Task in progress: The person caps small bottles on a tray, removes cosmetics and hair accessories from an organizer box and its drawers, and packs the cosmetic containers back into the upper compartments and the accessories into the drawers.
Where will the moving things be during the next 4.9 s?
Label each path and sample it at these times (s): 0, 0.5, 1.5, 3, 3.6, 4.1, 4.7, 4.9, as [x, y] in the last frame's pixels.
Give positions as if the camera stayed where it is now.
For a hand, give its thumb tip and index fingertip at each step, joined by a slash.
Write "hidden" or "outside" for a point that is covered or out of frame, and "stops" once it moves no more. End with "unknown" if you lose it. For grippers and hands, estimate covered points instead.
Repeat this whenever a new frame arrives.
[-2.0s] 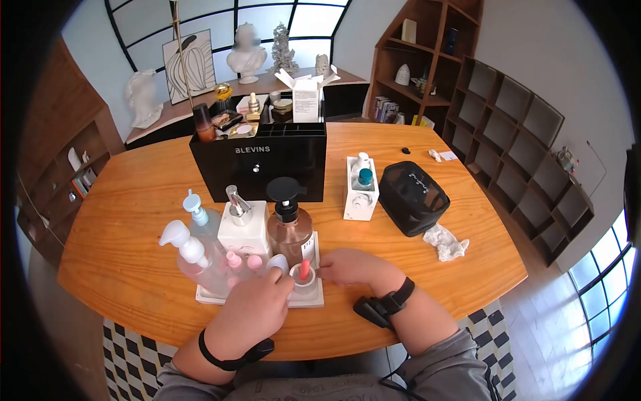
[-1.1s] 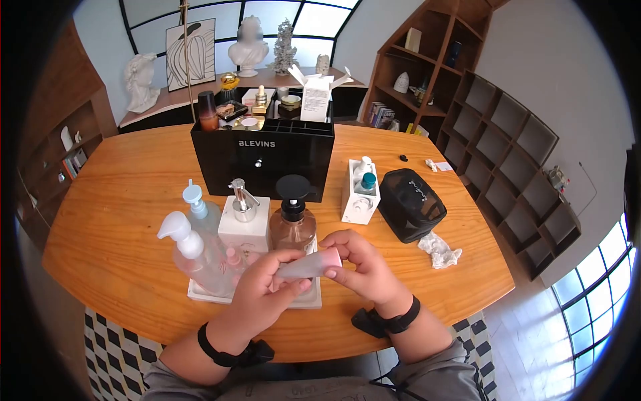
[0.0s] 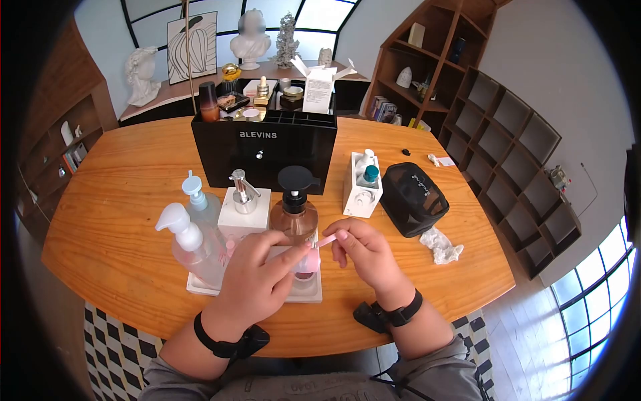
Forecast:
frosted squeeze tube with pink flip cap: [301, 261] [311, 257] [313, 257] [307, 246] [329, 265] [349, 240] [343, 234] [343, 236]
left hand: [290, 269]/[310, 246] [278, 266]/[298, 248] [280, 266]/[299, 254] [290, 265]/[287, 231] [303, 283]/[308, 258] [283, 262]/[283, 239] [279, 266]/[279, 255] [282, 271]/[280, 259]
right hand: [337, 233]/[325, 237] [323, 243]/[316, 235] [320, 247]/[316, 240] [325, 260]/[314, 238] [323, 269]/[323, 245] [331, 260]/[329, 234] [332, 246]/[337, 232] [334, 243]/[340, 230]

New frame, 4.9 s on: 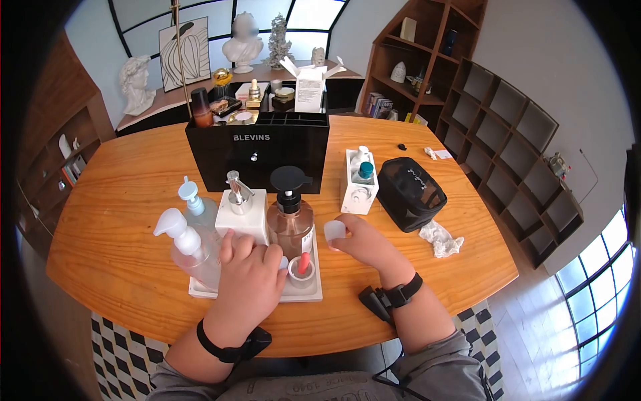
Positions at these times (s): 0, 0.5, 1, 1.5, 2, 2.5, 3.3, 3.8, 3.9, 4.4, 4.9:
frosted squeeze tube with pink flip cap: [283, 263] [278, 262] [297, 262] [302, 273] [300, 277] [300, 267] [295, 262] [295, 264] [295, 264] [293, 248] [288, 250]
left hand: [280, 272]/[277, 259] [281, 268]/[275, 254] [290, 274]/[270, 262] [312, 287]/[295, 259] [317, 295]/[294, 274] [297, 285]/[298, 258] [275, 268]/[289, 252] [278, 268]/[289, 257] [277, 269]/[288, 257] [276, 262]/[285, 237] [282, 266]/[281, 236]
right hand: [332, 241]/[337, 228] [339, 228]/[339, 222] [310, 278]/[298, 242] [310, 279]/[301, 252] [307, 274]/[301, 261] [327, 235]/[313, 238] [320, 247]/[314, 238] [321, 248]/[314, 241] [320, 248]/[316, 241] [323, 247]/[317, 234] [324, 266]/[307, 241]

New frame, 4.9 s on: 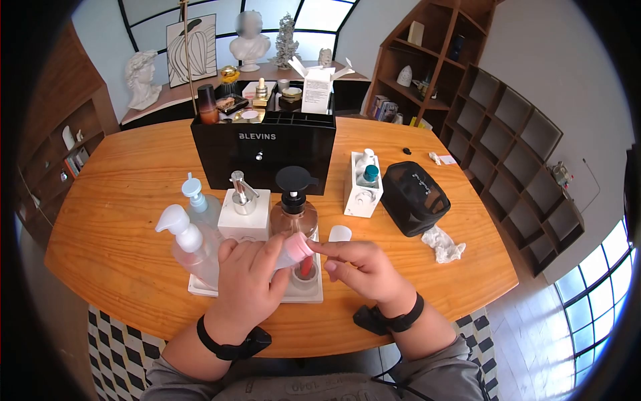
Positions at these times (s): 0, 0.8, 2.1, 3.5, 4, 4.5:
frosted squeeze tube with pink flip cap: [291, 252] [314, 269] [356, 222] [366, 230] stops
round pink bottle cap: hidden hidden hidden [322, 248] [330, 262] [327, 262]
left hand: [284, 267]/[284, 237] [293, 280]/[306, 257] [272, 265]/[279, 249] [318, 297]/[310, 253] [301, 286]/[320, 261] [307, 287]/[306, 260]
right hand: [326, 268]/[311, 243] [315, 282]/[313, 256] [354, 233]/[356, 216] [311, 288]/[309, 267] [320, 262]/[333, 265] [315, 265]/[330, 269]

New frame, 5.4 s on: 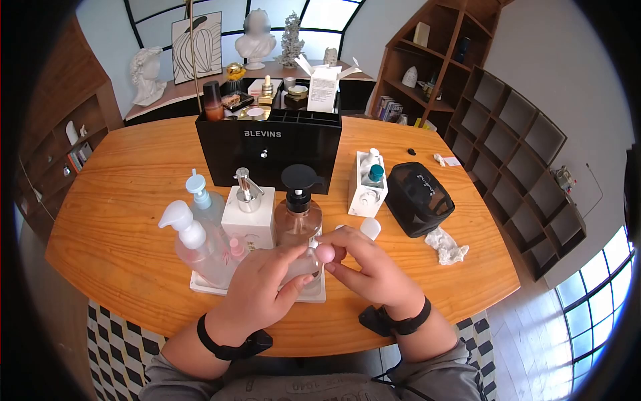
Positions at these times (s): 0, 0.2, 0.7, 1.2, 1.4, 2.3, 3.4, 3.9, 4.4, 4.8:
small clear bottle: [306, 265] [308, 268] [308, 267] [308, 271] [306, 269] [306, 263] [303, 261] [311, 277] stops
round pink bottle cap: [324, 253] [330, 257] [329, 257] [331, 259] [328, 260] [353, 238] [335, 247] [328, 267] stops
left hand: [308, 281]/[305, 247] [308, 283]/[308, 251] [308, 279]/[307, 250] [311, 285]/[313, 252] [308, 278]/[308, 248] [287, 276]/[300, 252] [300, 275]/[301, 246] [303, 287]/[312, 261] stops
right hand: [322, 269]/[320, 244] [327, 269]/[319, 245] [324, 264]/[317, 248] [323, 264]/[321, 250] [327, 264]/[320, 255] [351, 239]/[347, 234] [334, 257]/[334, 238] [323, 268]/[330, 256] [324, 271]/[321, 243] [321, 272]/[318, 239]

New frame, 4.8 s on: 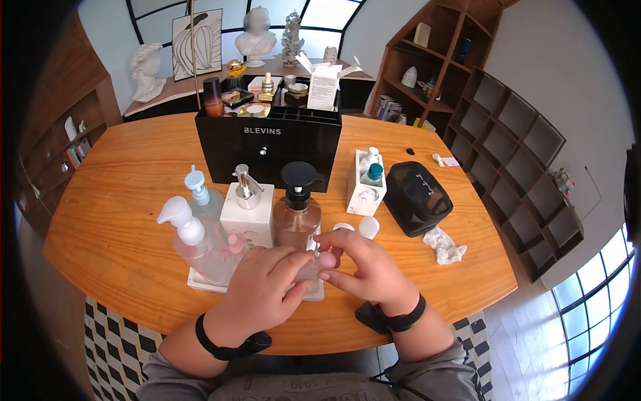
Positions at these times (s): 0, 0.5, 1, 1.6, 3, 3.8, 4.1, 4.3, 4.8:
small clear bottle: [309, 271] [310, 273] [312, 275] [309, 270] [365, 259] [371, 259] [371, 259] [371, 259] hidden
round pink bottle cap: [327, 260] [329, 264] [327, 263] [326, 262] [372, 244] [378, 247] [378, 247] [378, 247] hidden
small spray bottle with pink nozzle: [236, 248] [236, 248] [236, 248] [236, 248] hidden [305, 292] [308, 279] [298, 273] [304, 279]
left hand: [302, 283]/[308, 255] [304, 286]/[312, 258] [306, 289]/[315, 262] [302, 285]/[310, 258] [240, 257]/[244, 241] [287, 291]/[282, 274] [318, 297]/[311, 242] [306, 287]/[302, 241] [295, 298]/[310, 263]
right hand: [320, 269]/[317, 236] [320, 272]/[314, 244] [322, 272]/[314, 245] [323, 269]/[313, 248] [370, 243]/[378, 239] [309, 315]/[303, 288] [307, 307]/[297, 285] [310, 294]/[303, 276] [340, 237]/[329, 236]

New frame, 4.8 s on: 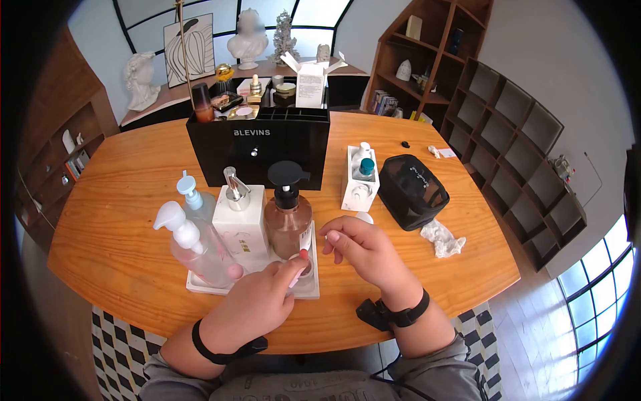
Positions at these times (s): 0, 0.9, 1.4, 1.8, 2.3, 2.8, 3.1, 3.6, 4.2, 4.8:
small spray bottle with pink nozzle: [295, 278] [291, 271] [289, 266] [290, 267] [291, 272] stops
left hand: [288, 297]/[302, 261] [285, 283]/[294, 260] [286, 275]/[293, 255] [284, 279]/[292, 255] [288, 284]/[296, 259] [293, 286]/[295, 255] [293, 290]/[298, 261] [287, 285]/[294, 263] stops

